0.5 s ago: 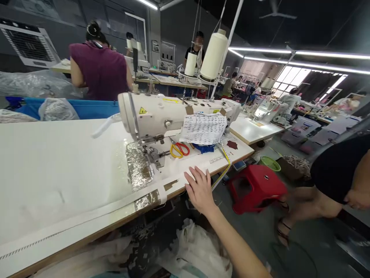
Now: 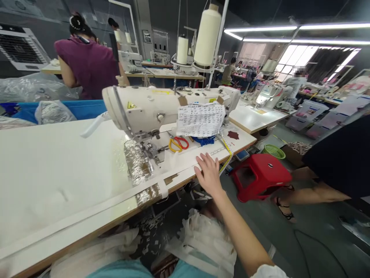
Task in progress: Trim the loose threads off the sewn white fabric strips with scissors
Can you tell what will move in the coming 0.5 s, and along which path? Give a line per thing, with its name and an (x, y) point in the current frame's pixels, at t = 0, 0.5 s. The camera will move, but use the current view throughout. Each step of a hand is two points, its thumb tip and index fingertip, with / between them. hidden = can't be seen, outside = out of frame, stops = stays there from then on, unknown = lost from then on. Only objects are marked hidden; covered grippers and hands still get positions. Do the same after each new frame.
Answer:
long white fabric strip: (113, 202) (110, 236)
right hand: (196, 166)/(196, 158) (191, 196)/(188, 194)

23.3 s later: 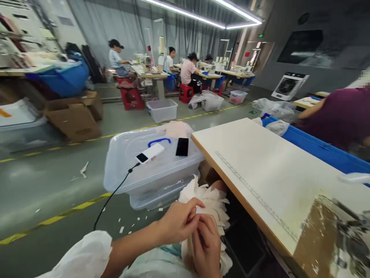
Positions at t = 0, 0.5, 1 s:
left hand: (197, 214)/(202, 208) (194, 191)/(194, 195) (183, 189)/(183, 189)
right hand: (195, 225)/(188, 224) (190, 214)/(187, 209) (199, 210)/(196, 212)

